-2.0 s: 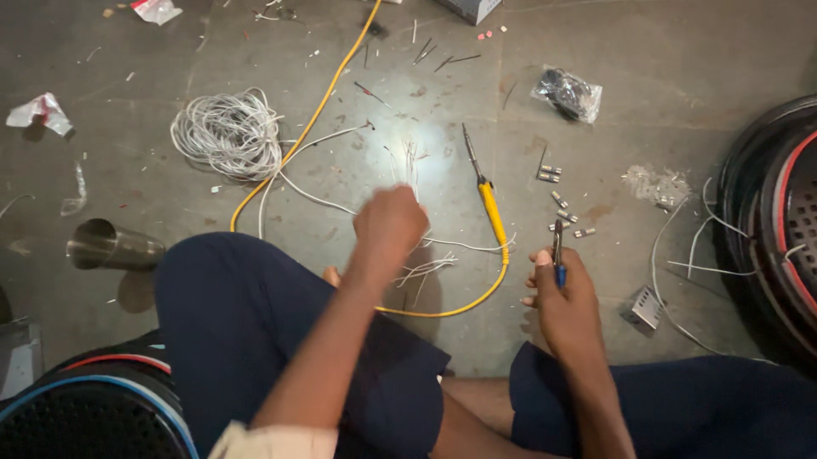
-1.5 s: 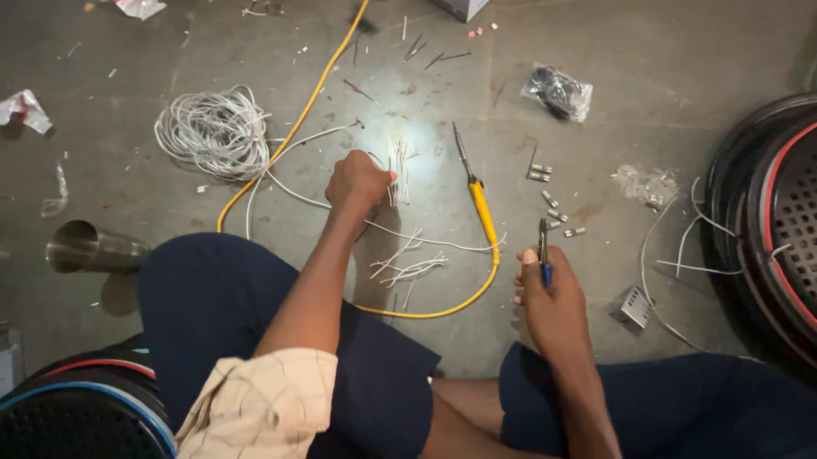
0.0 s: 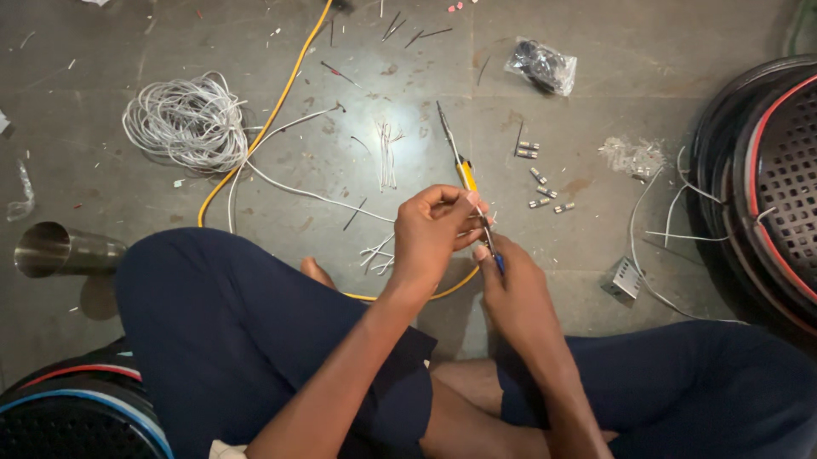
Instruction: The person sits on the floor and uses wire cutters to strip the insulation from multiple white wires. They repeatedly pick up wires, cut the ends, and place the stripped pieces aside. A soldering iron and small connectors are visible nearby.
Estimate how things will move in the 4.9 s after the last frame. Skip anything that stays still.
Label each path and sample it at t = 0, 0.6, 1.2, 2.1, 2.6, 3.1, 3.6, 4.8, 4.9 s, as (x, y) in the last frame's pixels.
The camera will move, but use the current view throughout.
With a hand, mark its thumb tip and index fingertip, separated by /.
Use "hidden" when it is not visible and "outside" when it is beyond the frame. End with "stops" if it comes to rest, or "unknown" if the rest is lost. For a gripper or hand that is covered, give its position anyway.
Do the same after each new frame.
blue-handled wire cutters: (493, 247) (494, 248) (495, 246) (545, 238) (542, 239) (549, 238) (531, 241) (512, 243) (515, 246)
short white wire piece: (468, 191) (470, 192) (472, 192) (508, 198) (551, 208) (509, 233) (483, 224) (486, 220) (493, 217)
left hand: (471, 196)/(475, 200) (474, 196)/(477, 203) (473, 193)/(479, 203) (498, 231)/(495, 221) (512, 250)/(506, 242) (494, 231)/(493, 203) (505, 220)/(491, 213) (504, 211)/(492, 203) (510, 212)/(499, 203)
right hand: (481, 251)/(487, 235) (480, 249)/(485, 236) (483, 250)/(485, 243) (517, 231)/(513, 237) (513, 242)/(513, 242) (522, 245)/(517, 247) (513, 239)/(514, 254) (503, 249)/(502, 251) (494, 248)/(489, 247)

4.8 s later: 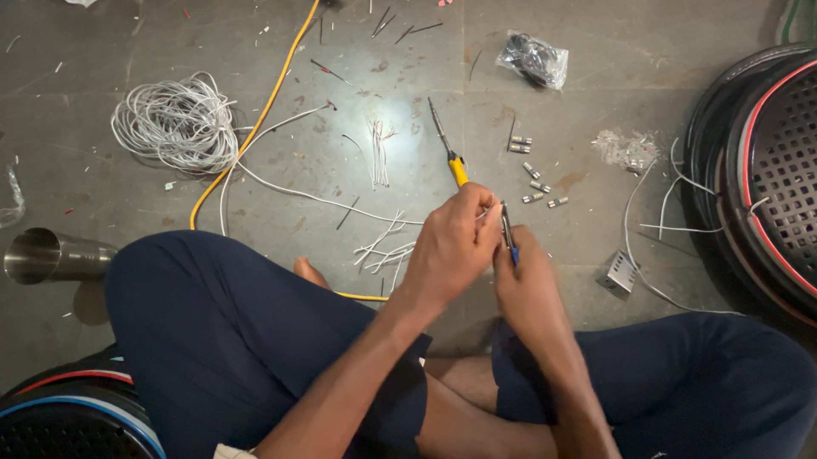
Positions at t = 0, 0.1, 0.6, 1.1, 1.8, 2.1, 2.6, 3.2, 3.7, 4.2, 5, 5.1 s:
blue-handled wire cutters: (509, 240) (512, 242) (537, 230) (514, 232) (512, 235) (527, 246) (555, 227) (549, 226) (514, 227) (526, 231) (493, 243) (493, 243)
short white wire piece: (483, 217) (489, 214) (466, 202) (471, 222) (471, 226) (475, 220) (427, 249) (413, 267) hidden hidden hidden hidden
short white wire piece: hidden hidden hidden hidden hidden hidden (376, 159) (369, 163) (476, 191) (487, 186) (457, 178) (459, 178)
left hand: (500, 208)/(488, 200) (506, 209)/(495, 199) (475, 190)/(479, 193) (490, 207)/(490, 199) (496, 210)/(491, 206) (508, 219)/(482, 212) (444, 240)/(424, 245) (368, 184)/(361, 184) (480, 212)/(482, 216) (491, 218)/(486, 218) (465, 195)/(470, 201) (467, 196)/(474, 202)
right hand: (500, 246)/(499, 248) (491, 245)/(486, 244) (516, 234)/(507, 226) (509, 241)/(520, 200) (506, 241)/(508, 227) (510, 242)/(507, 234) (536, 225)/(526, 228) (531, 226)/(522, 226) (489, 222)/(483, 229) (498, 228)/(502, 232) (483, 250)/(490, 227) (484, 249)/(491, 224)

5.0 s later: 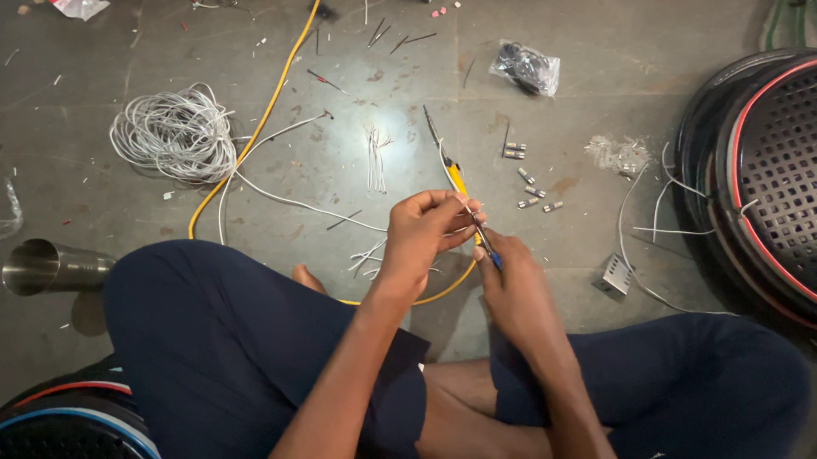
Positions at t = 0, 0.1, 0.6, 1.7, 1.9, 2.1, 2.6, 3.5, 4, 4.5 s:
blue-handled wire cutters: (488, 245) (488, 245) (490, 248) (520, 237) (525, 234) (524, 234) (524, 236) (502, 242) stops
short white wire piece: (452, 181) (453, 182) (456, 184) (466, 192) (480, 197) (497, 204) (511, 220) (466, 215) stops
left hand: (459, 198)/(465, 204) (462, 199)/(468, 205) (462, 199)/(468, 205) (472, 203)/(479, 209) (479, 215)/(487, 219) (492, 219)/(486, 214) (487, 226)/(481, 223) (481, 205)/(475, 201) (487, 212)/(483, 208) (486, 210)/(481, 206)
right hand: (478, 252)/(485, 230) (479, 251)/(486, 227) (480, 252)/(485, 234) (493, 228)/(494, 233) (498, 231)/(494, 232) (500, 231)/(496, 239) (504, 241)/(508, 245) (491, 246)/(493, 227) (490, 244)/(491, 236) (491, 246)/(492, 248)

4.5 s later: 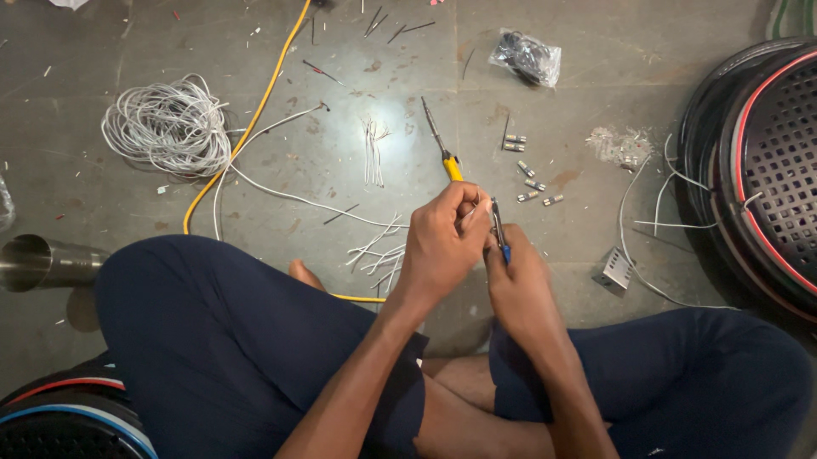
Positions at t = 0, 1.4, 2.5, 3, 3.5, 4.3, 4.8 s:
blue-handled wire cutters: (500, 237) (508, 233) (545, 226) (537, 232) (537, 234) (508, 241) (507, 239)
short white wire piece: (470, 214) (466, 224) (428, 248) (418, 276) (418, 276) hidden hidden
short white wire piece: hidden hidden (369, 152) (369, 152) (371, 171) (476, 225) (477, 225)
left hand: (488, 206)/(483, 201) (485, 213)/(485, 204) (446, 249)/(425, 262) (369, 157)/(354, 155) (358, 158)/(351, 157) (469, 222)/(470, 220) (472, 218)/(477, 220)
right hand: (493, 243)/(494, 244) (500, 241)/(507, 210) (530, 226)/(522, 229) (520, 230)/(514, 233) (519, 232)/(514, 235) (485, 239)/(479, 242) (486, 243)/(480, 244)

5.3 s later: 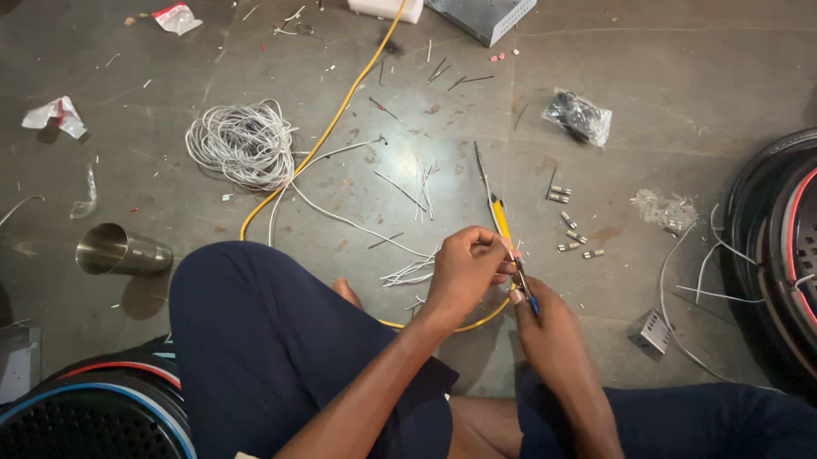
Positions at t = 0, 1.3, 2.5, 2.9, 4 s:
blue-handled wire cutters: (527, 291) (536, 288) (557, 282) (574, 279) (538, 286)
short white wire piece: (499, 229) (492, 218) (560, 246) (533, 266) (509, 260)
left hand: (502, 243)/(507, 246) (499, 237)/(505, 247) (524, 272)/(517, 270) (539, 270)/(538, 263) (530, 257)/(524, 251)
right hand: (515, 296)/(519, 278) (518, 290)/(531, 299) (541, 278)/(546, 282) (550, 278)/(542, 285) (530, 289)/(533, 293)

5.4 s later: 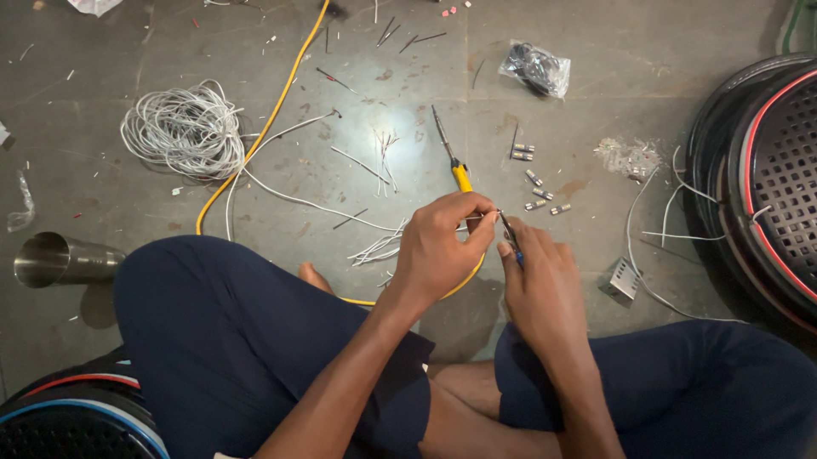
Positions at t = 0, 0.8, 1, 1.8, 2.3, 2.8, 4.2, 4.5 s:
blue-handled wire cutters: (514, 244) (553, 236) (555, 236) (549, 237) (505, 243) (516, 246) (500, 249) (498, 249)
short white wire piece: (472, 219) (462, 214) (451, 218) (439, 284) stops
short white wire piece: (360, 164) (360, 164) (360, 164) (354, 180) (457, 202) (480, 229) (459, 181) (459, 183)
left hand: (492, 214)/(488, 208) (488, 220)/(477, 216) (475, 211)/(476, 213) (352, 159)/(337, 157) (449, 197)/(446, 205) (489, 215)/(483, 222) (475, 202)/(480, 212) (476, 205)/(479, 214)
right hand: (504, 247)/(509, 216) (534, 233)/(523, 241) (537, 233)/(527, 238) (531, 234)/(523, 240) (485, 240)/(472, 247) (493, 242)/(488, 254) (494, 255)/(495, 223) (494, 258)/(498, 234)

